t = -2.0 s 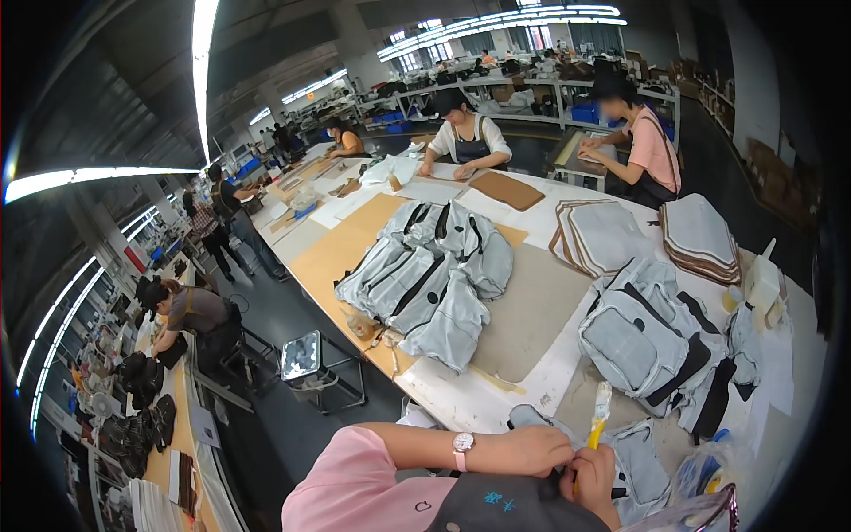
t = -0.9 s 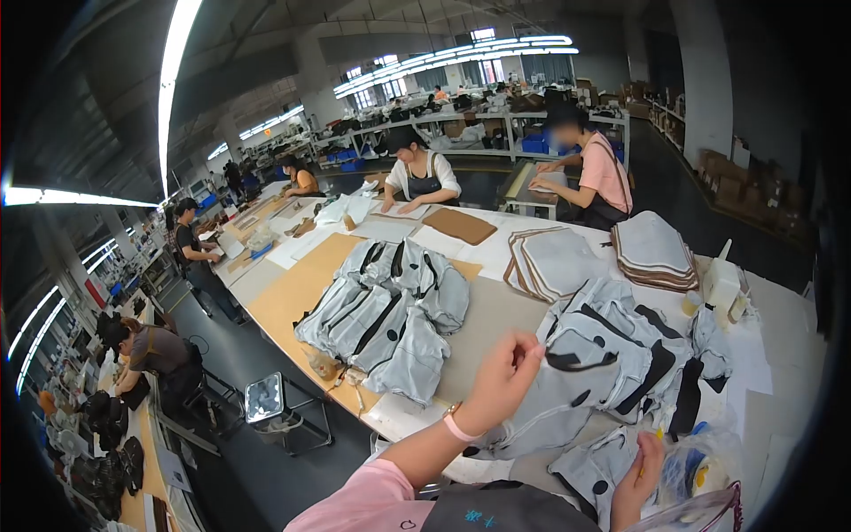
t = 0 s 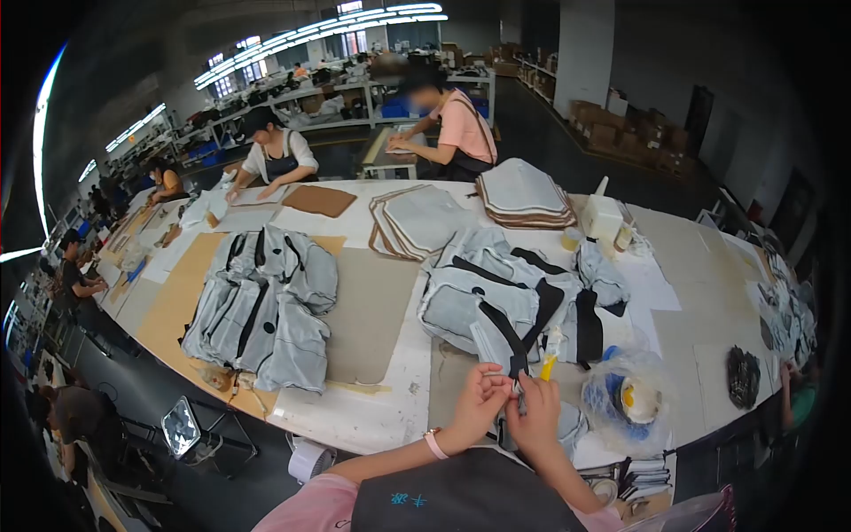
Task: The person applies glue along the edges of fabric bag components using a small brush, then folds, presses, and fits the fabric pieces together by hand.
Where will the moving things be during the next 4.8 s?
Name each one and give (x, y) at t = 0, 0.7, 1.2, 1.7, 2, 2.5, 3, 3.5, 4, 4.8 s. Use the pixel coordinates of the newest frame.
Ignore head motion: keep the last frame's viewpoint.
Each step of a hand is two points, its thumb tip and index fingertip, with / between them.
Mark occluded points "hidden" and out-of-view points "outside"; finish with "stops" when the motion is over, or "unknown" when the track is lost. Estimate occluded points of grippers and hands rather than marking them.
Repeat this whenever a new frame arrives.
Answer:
yellow-handled glue brush: (548, 364) (622, 369) (575, 373) (587, 363) (589, 377) (538, 374) (527, 395) (537, 397) stops
grey zippered bag piece with black lining: (505, 366) (531, 405) (516, 412) (498, 415) (477, 412) (445, 413) stops
left hand: (508, 389)/(500, 367) (451, 383)/(456, 357) (488, 417)/(482, 394) (452, 402)/(453, 381) (378, 378)/(391, 363) (367, 391)/(366, 377) (480, 434)/(487, 415) (488, 438)/(495, 423) (506, 436)/(504, 424) (503, 431)/(506, 423)
right hand: (515, 399)/(524, 375) (615, 400)/(626, 379) (553, 405)/(552, 393) (560, 389)/(564, 377) (555, 415)/(573, 389) (508, 421)/(517, 400) (500, 435)/(508, 414) (514, 430)/(517, 416) (521, 422)/(524, 416) (525, 431)/(523, 420)

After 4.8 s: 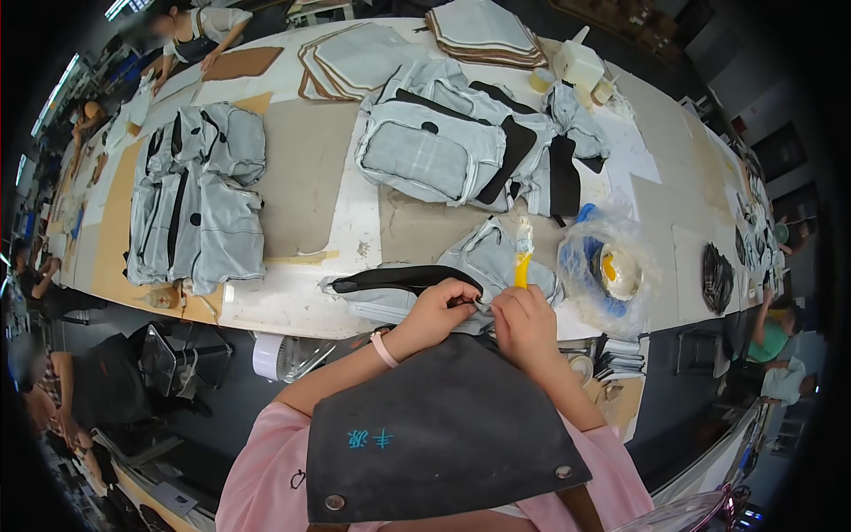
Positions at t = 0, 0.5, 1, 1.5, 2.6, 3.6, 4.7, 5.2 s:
yellow-handled glue brush: (521, 267) (526, 279) (572, 302) (537, 310) (529, 322) (565, 317) (553, 319) (573, 313)
grey zippered bag piece with black lining: (399, 289) (404, 293) (406, 291) (405, 287) (405, 292) (408, 295) (416, 294) (416, 292)
left hand: (472, 310)/(475, 299) (472, 312)/(476, 300) (488, 301)/(486, 302) (484, 284)/(489, 294) (482, 284)/(493, 295) (493, 306)/(493, 287) stops
right hand: (500, 314)/(498, 302) (493, 316)/(497, 308) (577, 313)/(580, 300) (550, 317)/(549, 306) (525, 338)/(527, 330) (563, 331)/(570, 322) (560, 316)/(558, 313) (593, 308)/(592, 303)

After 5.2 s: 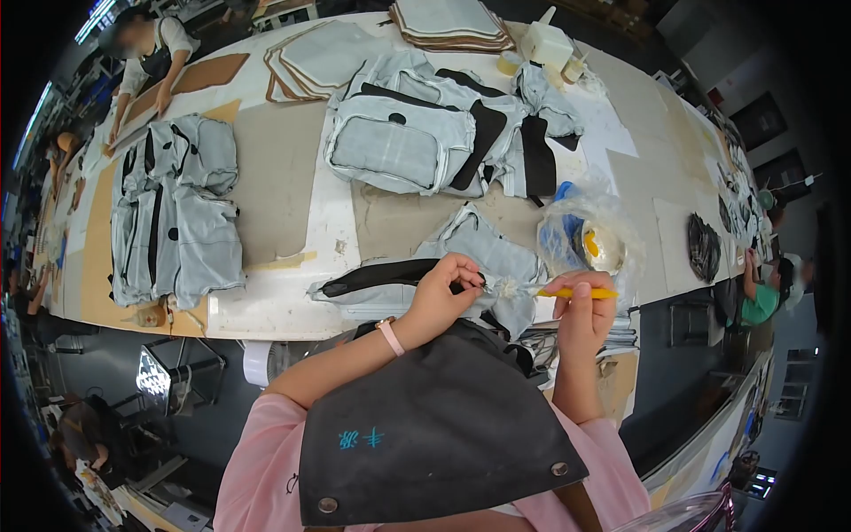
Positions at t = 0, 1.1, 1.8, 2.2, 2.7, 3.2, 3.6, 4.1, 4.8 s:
yellow-handled glue brush: (553, 291) (543, 286) (543, 296) (519, 310) (520, 317) (583, 295) (582, 273) (564, 239) (478, 235)
grey zippered bag piece with black lining: (392, 285) (391, 285) (392, 286) (390, 285) (389, 286) (403, 292) (404, 294) (322, 223) (376, 237)
left hand: (478, 295)/(474, 273) (480, 296)/(473, 270) (478, 292)/(474, 270) (479, 285)/(471, 268) (470, 273)/(468, 265) (372, 260)/(374, 269) (336, 312)/(329, 278) (284, 216)/(266, 208) (440, 275)/(437, 258)
right hand: (574, 285)/(573, 279) (553, 286)/(549, 278) (551, 302)/(552, 290) (516, 325)/(526, 310) (512, 339)/(521, 326) (587, 297)/(585, 285) (576, 278)/(577, 269) (573, 271)/(567, 258) (454, 269)/(464, 246)

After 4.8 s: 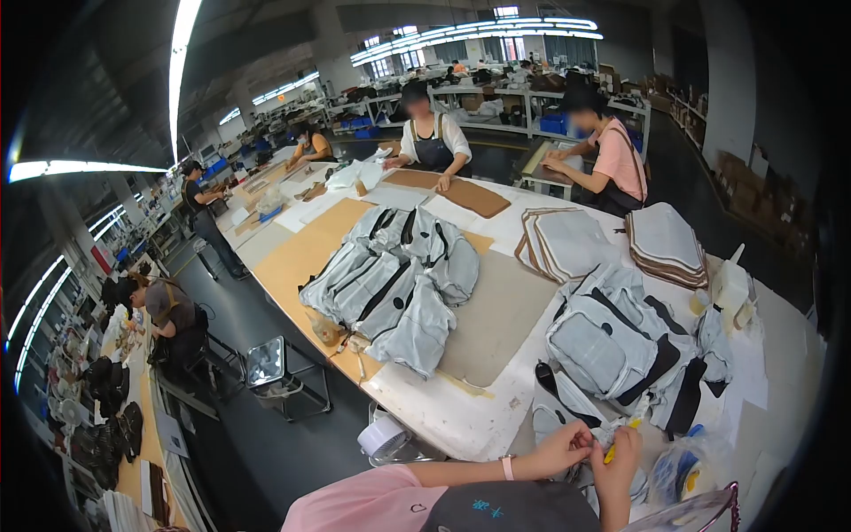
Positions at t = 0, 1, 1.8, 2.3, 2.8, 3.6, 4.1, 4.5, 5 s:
yellow-handled glue brush: (628, 432) (634, 467) (620, 465) (624, 466) (635, 462) (637, 461) stops
grey zippered bag piece with black lining: (565, 406) (574, 430) (568, 428) (568, 432) (569, 435) (571, 436) stops
left hand: (586, 452)/(591, 440) (606, 470)/(612, 449) (602, 465)/(604, 457) (598, 465)/(601, 459) (601, 478)/(606, 465) (603, 472)/(606, 470) (609, 474)/(609, 469) (609, 470)/(610, 469) (611, 476)/(608, 475)
right hand: (600, 449)/(616, 436) (614, 483)/(628, 465) (604, 479)/(617, 460) (604, 482)/(618, 465) (618, 478)/(623, 476) (622, 475)/(627, 473) stops

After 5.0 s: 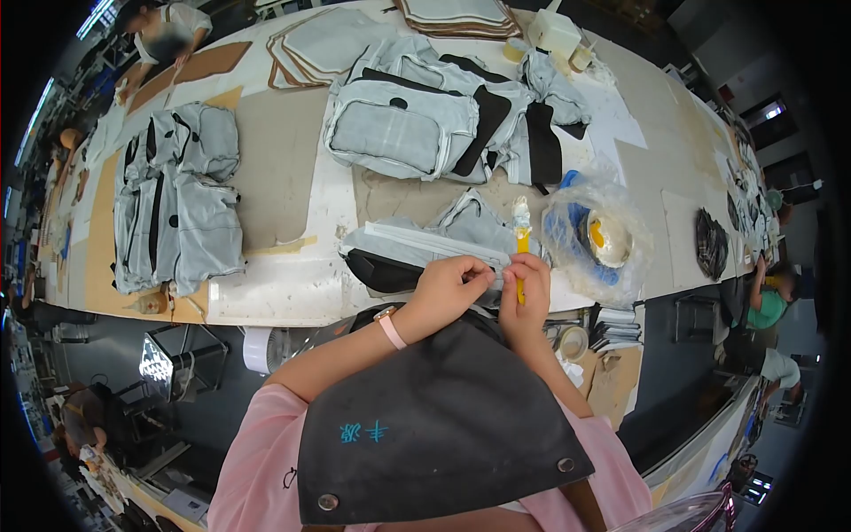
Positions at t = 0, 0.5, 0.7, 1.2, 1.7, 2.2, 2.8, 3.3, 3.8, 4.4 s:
yellow-handled glue brush: (523, 247) (473, 233) (476, 222) (513, 266) (513, 268) (492, 264) (470, 284) (519, 248) (512, 247) (506, 243)
grey zippered bag piece with black lining: (412, 254) (380, 239) (349, 252) (365, 262) stops
left hand: (489, 279)/(485, 276) (424, 260)/(425, 266) (431, 250)/(427, 249) (438, 248)/(437, 253) (440, 252)/(439, 257) (437, 249)/(439, 257) (436, 249)/(440, 256) (453, 276)/(440, 254) (451, 280)/(452, 269) (454, 288)/(445, 258)
right hand: (508, 272)/(510, 269) (442, 280)/(452, 249) (445, 264)/(452, 235) (528, 279)/(525, 269) (521, 276)/(519, 273) (490, 283)/(493, 276) (473, 304)/(472, 298) (534, 246)/(539, 235) (538, 225)/(536, 224) (522, 210)/(512, 218)

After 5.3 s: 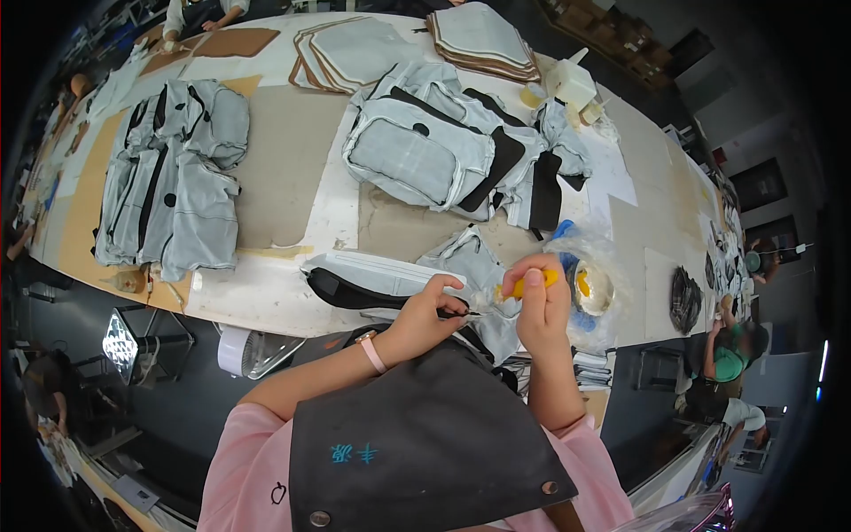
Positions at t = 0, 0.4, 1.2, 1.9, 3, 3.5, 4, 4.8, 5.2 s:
yellow-handled glue brush: (517, 289) (505, 308) (526, 307) (516, 317) (495, 311) (545, 299) (573, 293) (554, 270) (555, 274)
grey zippered bag piece with black lining: (382, 282) (380, 281) (379, 282) (380, 281) (377, 281) (376, 274) (416, 271) (204, 223) (214, 224)
left hand: (462, 323)/(459, 289) (463, 319)/(458, 289) (459, 314)/(457, 292) (464, 315)/(458, 289) (454, 313)/(457, 288) (445, 300)/(456, 255) (382, 262)/(384, 259) (236, 251)/(223, 215) (246, 276)/(231, 248)
right hand: (514, 273)/(507, 277) (512, 298)/(513, 293) (523, 292)/(532, 288) (521, 309)/(526, 303) (489, 313)/(499, 301) (566, 294)/(559, 287) (592, 291)/(584, 283) (575, 264)/(566, 261) (552, 282)/(551, 272)

